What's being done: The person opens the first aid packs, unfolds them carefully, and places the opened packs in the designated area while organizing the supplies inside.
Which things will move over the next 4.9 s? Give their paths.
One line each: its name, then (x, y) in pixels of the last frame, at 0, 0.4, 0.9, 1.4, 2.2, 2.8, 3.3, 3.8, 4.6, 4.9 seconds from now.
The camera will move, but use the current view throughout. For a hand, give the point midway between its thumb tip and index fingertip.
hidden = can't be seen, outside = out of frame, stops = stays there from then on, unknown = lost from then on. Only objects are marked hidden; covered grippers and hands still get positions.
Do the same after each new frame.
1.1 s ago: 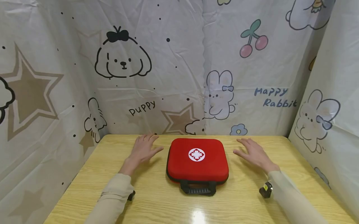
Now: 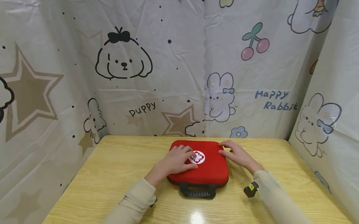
left hand: (195, 161) (192, 159) (186, 153) (186, 152) (202, 156) stops
right hand: (217, 147) (218, 150) (219, 157) (218, 159) (219, 158) (220, 159) (223, 160) (224, 164) (222, 172) (217, 175)

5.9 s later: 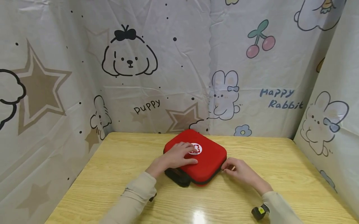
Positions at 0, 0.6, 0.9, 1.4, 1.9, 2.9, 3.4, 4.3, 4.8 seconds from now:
left hand: (197, 156) (194, 161) (197, 161) (200, 159) (202, 158) (204, 156) (202, 157) (189, 166) (192, 167)
right hand: (222, 168) (223, 168) (222, 172) (222, 174) (221, 176) (218, 174) (218, 173) (226, 168) (221, 171)

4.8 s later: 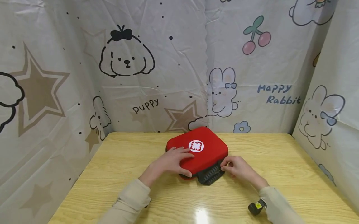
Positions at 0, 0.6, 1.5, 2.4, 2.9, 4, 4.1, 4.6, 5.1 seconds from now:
left hand: (192, 164) (198, 164) (204, 165) (199, 163) (193, 161) (198, 161) (199, 160) (201, 161) (189, 159)
right hand: (220, 167) (217, 170) (213, 178) (216, 176) (224, 166) (221, 173) (218, 174) (209, 175) (219, 169)

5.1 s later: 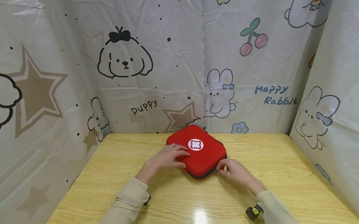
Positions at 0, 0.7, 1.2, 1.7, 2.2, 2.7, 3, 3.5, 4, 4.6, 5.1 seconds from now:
left hand: (187, 160) (192, 160) (197, 161) (200, 161) (200, 161) (200, 161) (200, 162) (196, 161) (191, 160) (184, 156) (180, 154)
right hand: (217, 170) (216, 174) (215, 176) (213, 174) (209, 164) (210, 141) (210, 141) (212, 144) (214, 148) (214, 154) (212, 161)

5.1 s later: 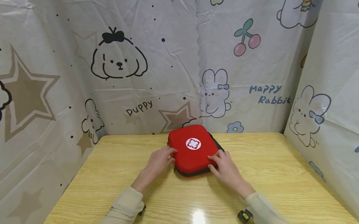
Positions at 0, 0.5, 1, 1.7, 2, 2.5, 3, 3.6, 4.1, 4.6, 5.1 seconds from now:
left hand: (176, 155) (171, 153) (184, 154) (208, 164) (208, 164) (208, 163) (207, 162) (207, 160) (206, 158) (205, 153) (197, 144)
right hand: (207, 160) (203, 165) (216, 161) (218, 164) (219, 165) (218, 165) (217, 168) (215, 166) (213, 166) (209, 162) (209, 161)

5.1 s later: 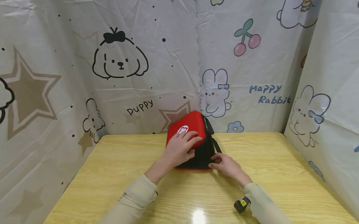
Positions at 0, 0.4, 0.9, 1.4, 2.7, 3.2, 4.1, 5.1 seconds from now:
red first aid case: (191, 144) (191, 145) (190, 146) (190, 148) (188, 152) stops
left hand: (197, 143) (188, 136) (174, 138) (158, 147) (145, 166) (154, 159) (185, 149) (198, 149)
right hand: (209, 161) (214, 160) (222, 159) (229, 159) (232, 161) stops

